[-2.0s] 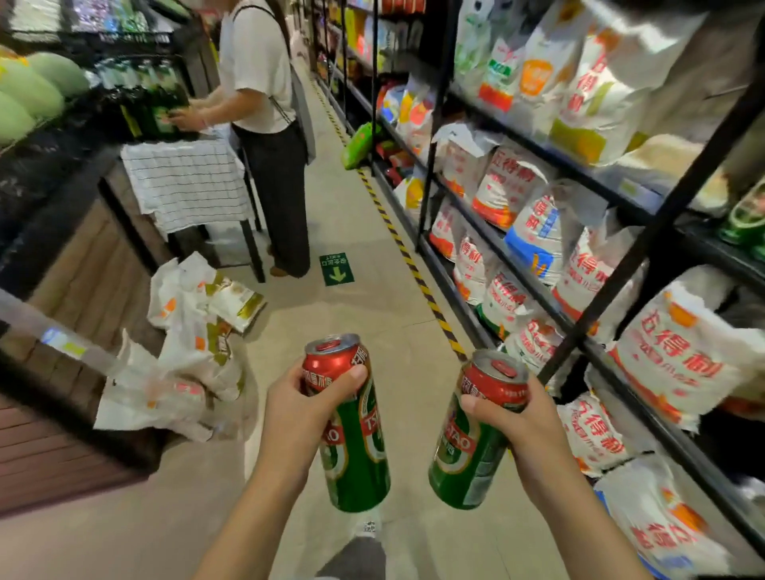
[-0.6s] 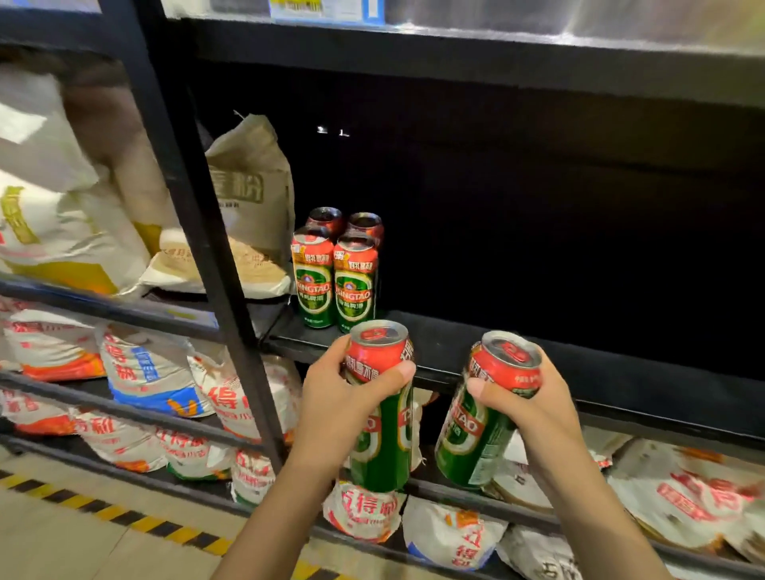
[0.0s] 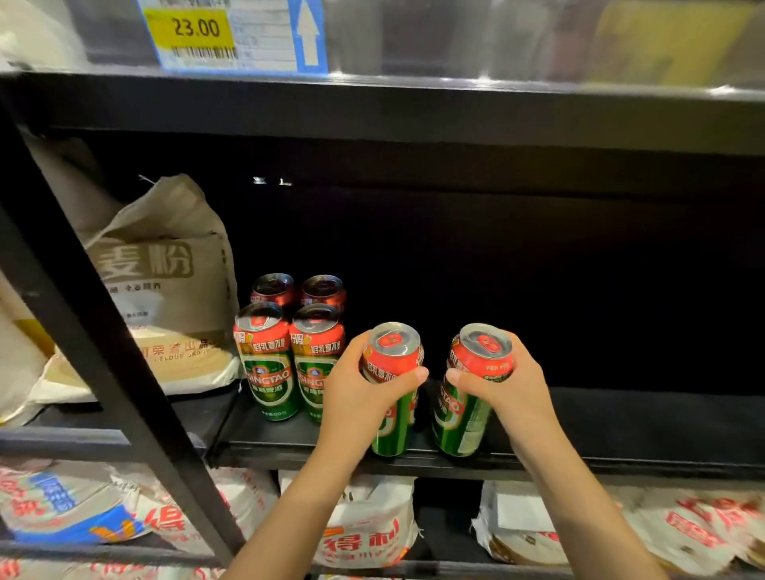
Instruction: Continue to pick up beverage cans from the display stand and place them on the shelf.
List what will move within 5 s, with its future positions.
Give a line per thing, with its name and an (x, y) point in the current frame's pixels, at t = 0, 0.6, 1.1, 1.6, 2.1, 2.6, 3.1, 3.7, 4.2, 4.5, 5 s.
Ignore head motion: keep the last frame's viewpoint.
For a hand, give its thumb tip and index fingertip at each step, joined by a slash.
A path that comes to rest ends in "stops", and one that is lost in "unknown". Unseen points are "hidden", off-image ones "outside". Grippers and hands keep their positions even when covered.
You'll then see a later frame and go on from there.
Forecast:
green and red Tsingtao beer can: (391, 391) (394, 366) (393, 363) (392, 366) (396, 367) (401, 368) (400, 368) (397, 367) (395, 368) stops
green and red Tsingtao beer can: (471, 391) (460, 373) (459, 372) (458, 374) (453, 372) stops
left hand: (423, 374)/(393, 329) (423, 357)/(398, 331) (417, 397)/(378, 349) (412, 405)/(377, 370) (416, 411)/(377, 374) (419, 413)/(386, 365) (418, 410)/(387, 375) (416, 413)/(379, 373) (410, 413)/(375, 371) (406, 414)/(372, 374) (410, 409)/(373, 372)
right hand: (445, 379)/(472, 333) (436, 367)/(465, 336) (434, 411)/(464, 363) (441, 414)/(455, 378) (435, 420)/(461, 376) (435, 420)/(456, 374) (438, 423)/(458, 379) (435, 420)/(453, 379) (438, 418)/(455, 375) stops

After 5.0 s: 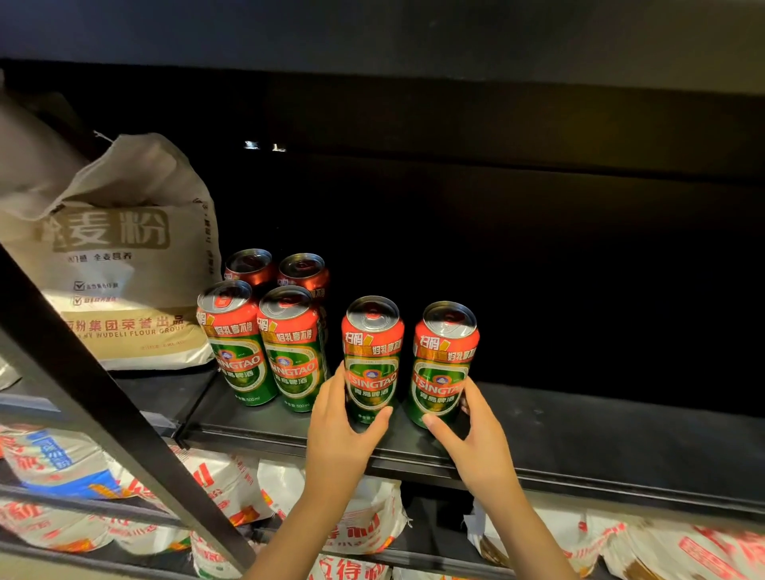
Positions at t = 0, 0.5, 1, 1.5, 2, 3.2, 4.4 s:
green and red Tsingtao beer can: (372, 361) (372, 358) (366, 343) (363, 326) (362, 313) (364, 318) hidden
green and red Tsingtao beer can: (441, 365) (433, 359) (423, 349) (418, 336) (414, 323) (415, 320) hidden
left hand: (390, 407)/(355, 363) (387, 405)/(346, 371) (375, 389)/(335, 356) (373, 372)/(339, 348) (371, 361)/(354, 357) (378, 382)/(344, 347) outside
right hand: (422, 415)/(445, 368) (415, 412)/(438, 361) (406, 401)/(421, 365) (401, 386)/(417, 359) (400, 372)/(410, 351) (400, 365)/(419, 343) outside

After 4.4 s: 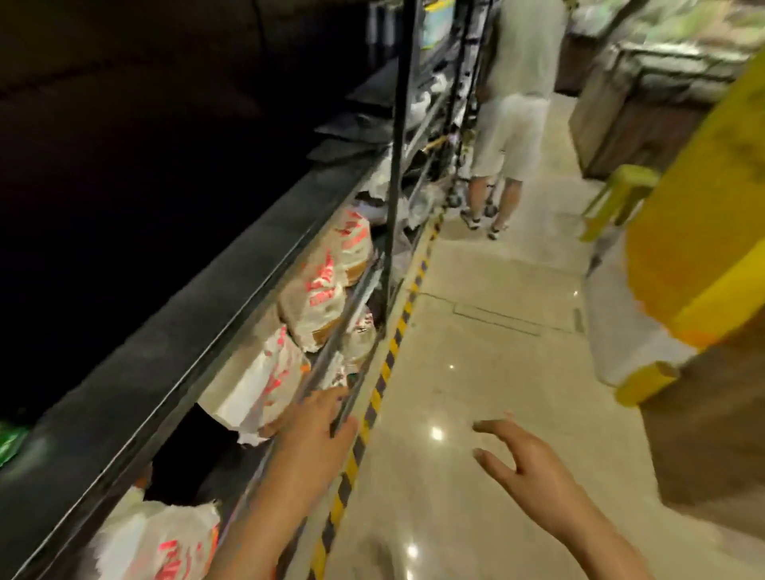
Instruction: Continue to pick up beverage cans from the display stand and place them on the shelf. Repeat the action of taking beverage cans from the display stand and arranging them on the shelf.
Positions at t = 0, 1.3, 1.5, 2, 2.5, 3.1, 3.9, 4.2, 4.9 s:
left hand: (356, 405)/(353, 381) outside outside outside outside outside outside outside outside
right hand: (471, 449)/(464, 423) outside outside outside outside outside outside outside outside

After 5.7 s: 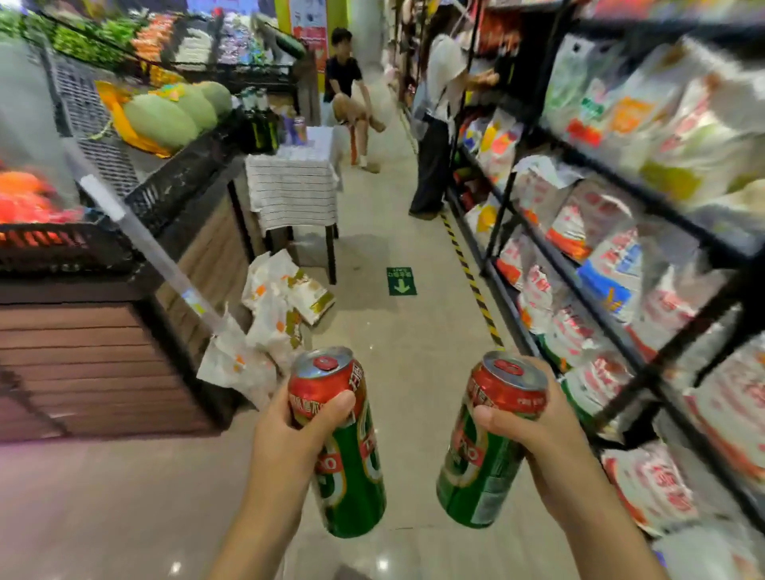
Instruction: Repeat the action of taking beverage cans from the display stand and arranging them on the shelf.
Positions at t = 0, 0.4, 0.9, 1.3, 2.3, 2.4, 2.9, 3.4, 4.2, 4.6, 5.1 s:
green and red Tsingtao beer can: (338, 442) (453, 305) (684, 305) outside outside outside outside outside outside outside outside
green and red Tsingtao beer can: (490, 439) (607, 360) outside outside outside outside outside outside outside outside outside
left hand: (350, 406)/(338, 364) (478, 272)/(470, 260) (754, 279)/(726, 265) outside outside outside outside outside outside outside outside
right hand: (476, 429)/(488, 361) (595, 343)/(635, 316) outside outside outside outside outside outside outside outside outside

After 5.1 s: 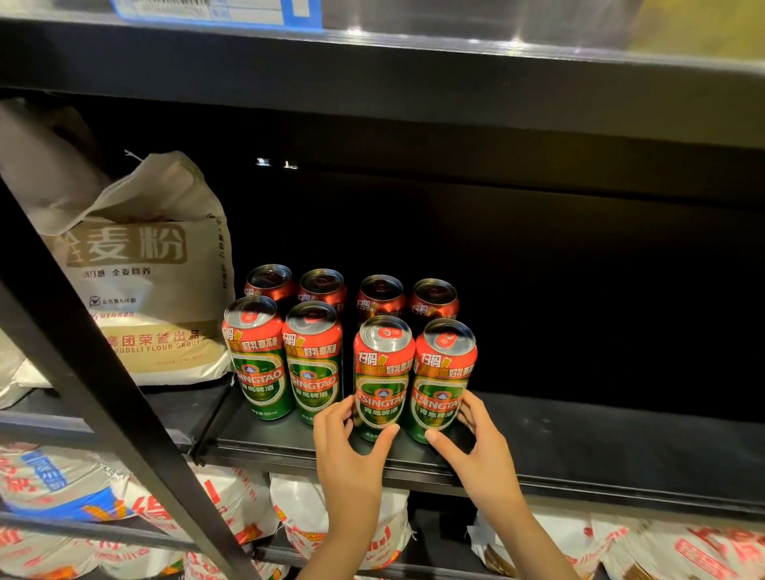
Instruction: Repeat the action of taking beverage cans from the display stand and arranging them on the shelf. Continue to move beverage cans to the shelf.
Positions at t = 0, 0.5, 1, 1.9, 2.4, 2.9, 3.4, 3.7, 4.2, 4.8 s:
green and red Tsingtao beer can: (439, 380) (435, 373) (433, 374) (486, 435) stops
left hand: (397, 426)/(360, 396) (391, 416)/(355, 391) (391, 415)/(357, 392) outside unknown
right hand: (424, 436)/(449, 387) (421, 424)/(446, 375) (419, 424)/(446, 374) outside unknown

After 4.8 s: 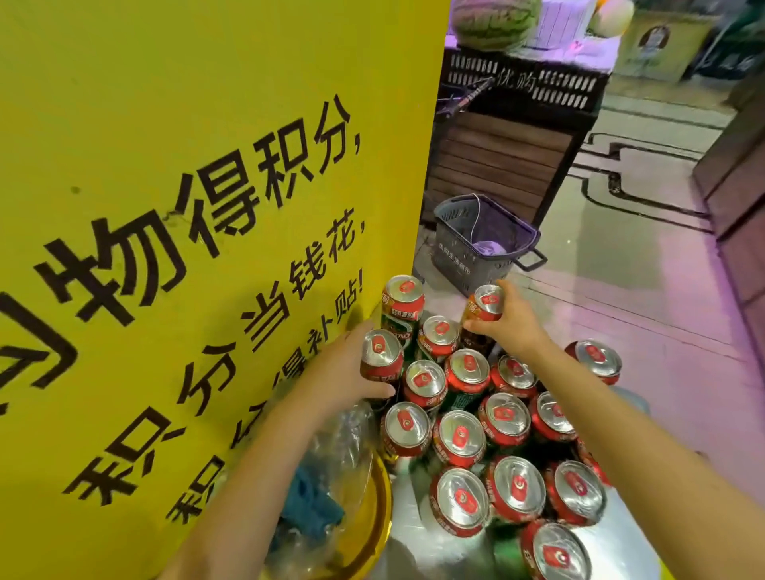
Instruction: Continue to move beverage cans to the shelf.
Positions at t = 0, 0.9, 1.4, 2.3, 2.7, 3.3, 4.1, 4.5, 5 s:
green and red Tsingtao beer can: (381, 365) (391, 295) outside hidden hidden hidden hidden hidden hidden
green and red Tsingtao beer can: (482, 318) (579, 272) outside hidden hidden hidden hidden hidden hidden
left hand: (398, 393)/(374, 317) (431, 286)/(383, 227) outside/(451, 467) unknown
right hand: (458, 331)/(494, 284) (590, 253)/(606, 212) outside unknown

